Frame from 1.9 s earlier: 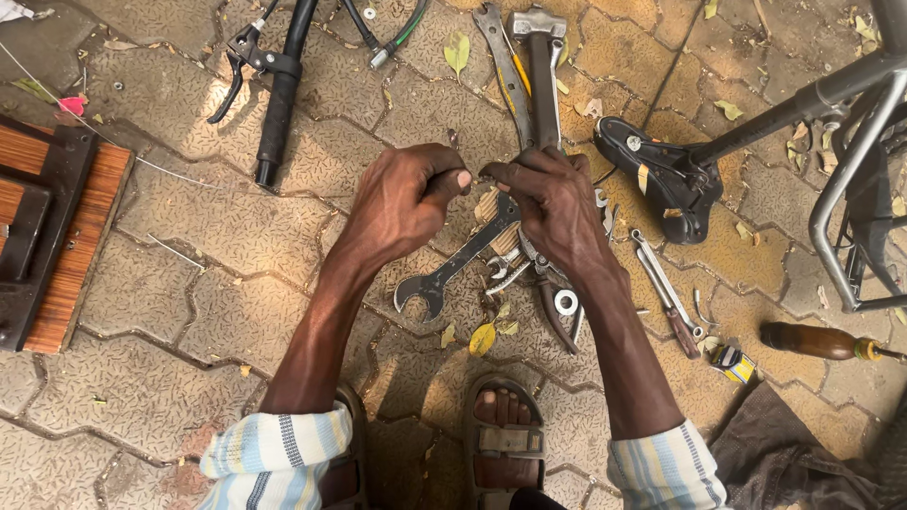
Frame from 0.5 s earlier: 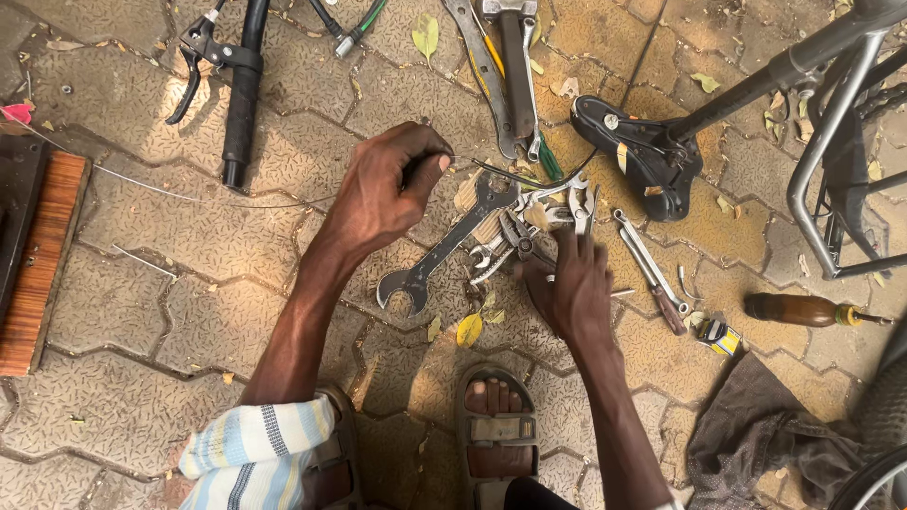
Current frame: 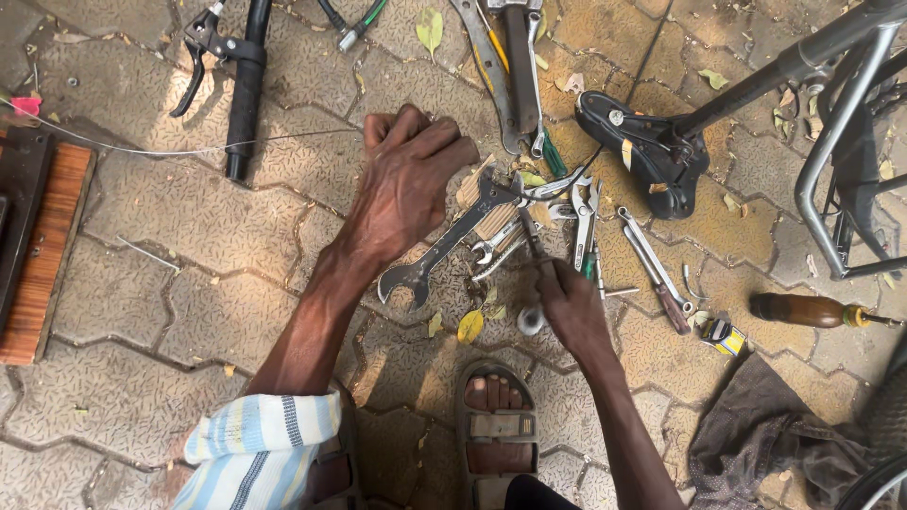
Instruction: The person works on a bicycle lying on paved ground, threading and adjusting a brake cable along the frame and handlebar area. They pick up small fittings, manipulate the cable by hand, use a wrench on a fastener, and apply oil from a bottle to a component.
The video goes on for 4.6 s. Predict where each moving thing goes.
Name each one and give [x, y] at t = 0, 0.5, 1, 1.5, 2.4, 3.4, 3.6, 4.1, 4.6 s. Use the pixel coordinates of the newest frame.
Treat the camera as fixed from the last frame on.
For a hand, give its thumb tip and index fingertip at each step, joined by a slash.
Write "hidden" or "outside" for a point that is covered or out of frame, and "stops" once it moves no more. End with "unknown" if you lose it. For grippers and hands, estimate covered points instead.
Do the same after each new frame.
thin silver brake cable: [191, 152] [199, 139] [213, 137] [216, 134] [216, 134] [182, 113] [186, 115] [151, 145] [153, 153]
pliers with dark brown handles: [539, 252] [544, 267] [541, 260] [543, 260] [542, 264] [514, 275] stops
left hand: [431, 179]/[470, 162] [443, 172]/[484, 171] [462, 192]/[492, 181] [469, 195]/[493, 183] [482, 189]/[503, 187] [429, 167]/[448, 156] [442, 165]/[455, 158] [410, 176]/[454, 162] [430, 175]/[444, 171]
right hand: [535, 278]/[535, 274] [550, 314]/[533, 294] [563, 289]/[536, 269] [578, 274]/[529, 263] [549, 289]/[536, 297] [503, 293]/[515, 263] [507, 232]/[533, 193] [513, 182]/[482, 166] [499, 186]/[473, 170]

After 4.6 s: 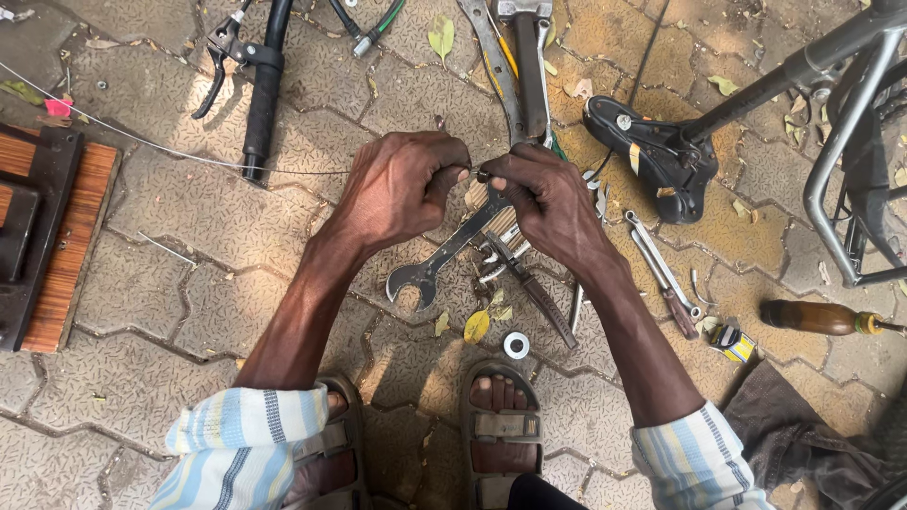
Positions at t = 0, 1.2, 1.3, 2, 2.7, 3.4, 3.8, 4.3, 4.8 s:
thin silver brake cable: [177, 153] [178, 145] [179, 146] [171, 150] [154, 145] [141, 136] [137, 137] [90, 128] [29, 80]
black cable housing: [633, 93] [629, 92] [629, 91] [626, 88] [627, 91] [637, 89] [644, 87] [657, 72] [648, 77]
left hand: [440, 177]/[454, 173] [483, 166]/[497, 155] [490, 164]/[504, 150] [478, 153]/[479, 160] [459, 149]/[461, 164] [415, 144]/[440, 152] [424, 153]/[451, 151] [414, 155]/[440, 144] [429, 155]/[440, 154]
right hand: [507, 189]/[482, 173] [525, 181]/[512, 178] [525, 178]/[512, 177] [528, 155]/[513, 147] [520, 160]/[509, 149] [516, 171]/[507, 169] [507, 160]/[499, 158] [502, 171]/[492, 160] [509, 166]/[503, 156]

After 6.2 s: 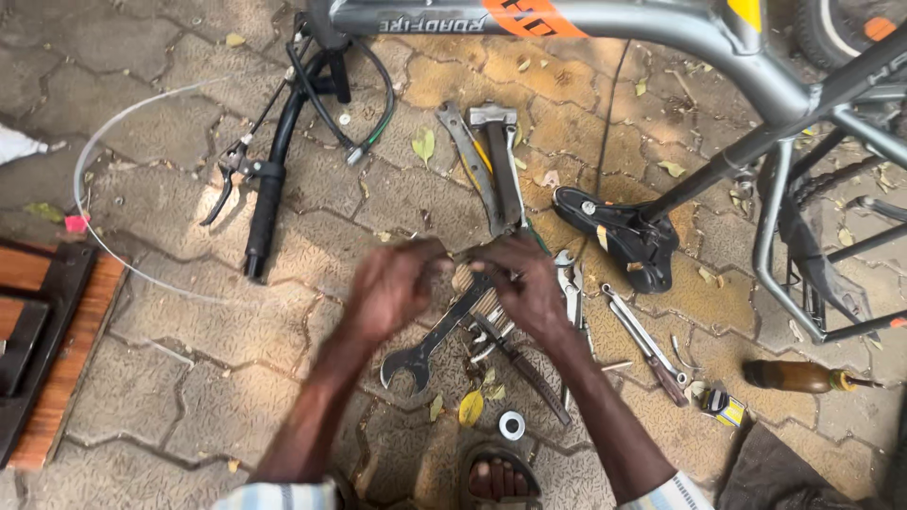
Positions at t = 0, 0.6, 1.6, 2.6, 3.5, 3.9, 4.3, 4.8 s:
thin silver brake cable: [82, 215] [82, 214] [117, 222] [143, 211] [164, 218] [165, 216] [157, 203] [130, 202]
black cable housing: [601, 173] [605, 175] [599, 182] [610, 177] [610, 179] [615, 176] [627, 174] [637, 176]
left hand: [425, 249]/[437, 257] [434, 260]/[439, 260] [433, 257]/[436, 258] [424, 262]/[428, 268] [428, 258]/[428, 270] [434, 267]/[431, 280] [422, 267]/[425, 268] [411, 273]/[421, 281]
right hand: [482, 264]/[468, 257] [490, 271]/[477, 267] [476, 263]/[466, 255] [482, 274]/[463, 268] [479, 266]/[464, 259] [480, 270]/[465, 268] [490, 274]/[474, 269] [478, 282]/[464, 273]

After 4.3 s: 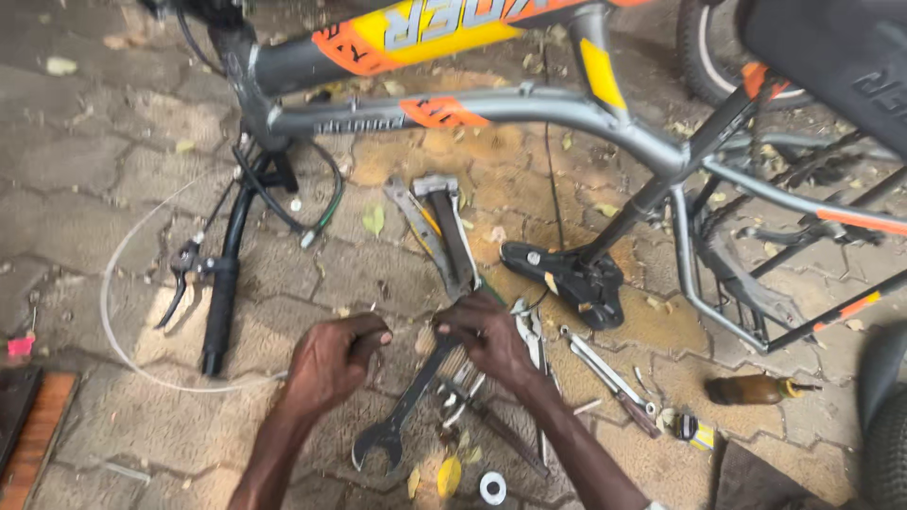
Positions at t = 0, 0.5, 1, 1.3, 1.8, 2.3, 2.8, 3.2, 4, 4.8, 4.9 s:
thin silver brake cable: [105, 315] [77, 317] [122, 311] [127, 322] [179, 375] [173, 335] [169, 298] [208, 315] [213, 321] [231, 282] [247, 282]
black cable housing: [558, 224] [568, 224] [563, 222] [564, 223] [546, 226] [527, 228] [534, 218] [540, 220] [533, 232] [543, 221] [543, 220]
right hand: [450, 333]/[434, 330] [439, 343]/[424, 336] [421, 343]/[405, 342] [440, 335]/[422, 326] [420, 336]/[413, 328] [423, 335]/[410, 333] [421, 332]/[412, 329] [435, 324]/[426, 317] [431, 334]/[416, 327] [416, 332]/[402, 326] [410, 337]/[395, 330]

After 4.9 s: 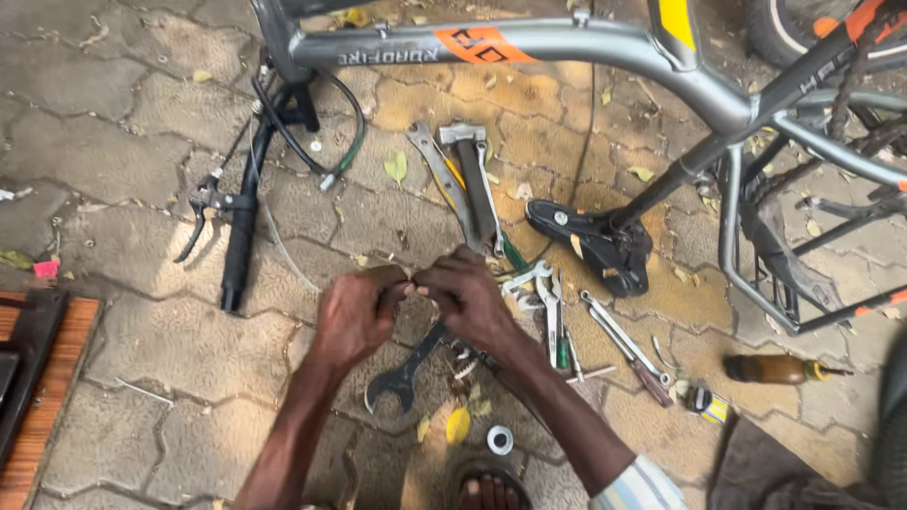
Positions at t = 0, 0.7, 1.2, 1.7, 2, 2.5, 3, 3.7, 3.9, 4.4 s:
thin silver brake cable: [269, 220] [265, 222] [286, 228] [281, 201] [263, 182] [322, 217] [303, 214] [257, 182] [252, 171] [230, 197]
black cable housing: [580, 176] [579, 165] [577, 173] [581, 169] [589, 162] [577, 168] [555, 175] [538, 177] [516, 177] [525, 166]
left hand: [396, 283]/[402, 282] [389, 277]/[396, 276] [406, 275]/[404, 275] [393, 283]/[402, 283] [388, 270]/[404, 265] [391, 265]/[401, 268] [396, 267]/[408, 237] [350, 227]/[359, 233] [350, 242]/[349, 236] [325, 221]/[328, 226]
right hand: [430, 288]/[415, 280] [433, 291]/[423, 282] [438, 281]/[430, 274] [423, 287]/[414, 282] [433, 273]/[426, 269] [428, 265]/[418, 266] [425, 259]/[422, 250] [410, 242]/[406, 234] [381, 261]/[379, 255] [364, 233]/[358, 224]

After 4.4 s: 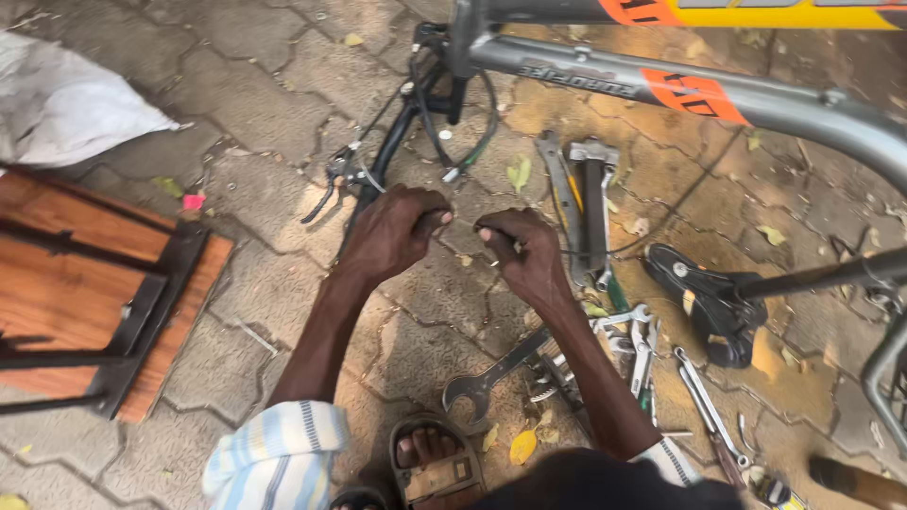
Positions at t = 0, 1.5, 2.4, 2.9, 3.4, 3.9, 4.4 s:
thin silver brake cable: [368, 174] [403, 150] [396, 167] [394, 141] [400, 136] [392, 139] [399, 139]
black cable housing: [670, 214] [659, 218] [642, 213] [660, 205] [665, 203] [655, 207] [665, 201]
left hand: [448, 216]/[448, 222] [488, 219]/[489, 228] [476, 204]/[473, 211] [471, 206]/[469, 210] [457, 198]/[454, 216] [463, 202]/[465, 204] [469, 202]/[471, 205]
right hand: [480, 237]/[476, 226] [505, 233]/[503, 232] [484, 221]/[481, 216] [476, 221]/[473, 221] [484, 215]/[480, 211] stops

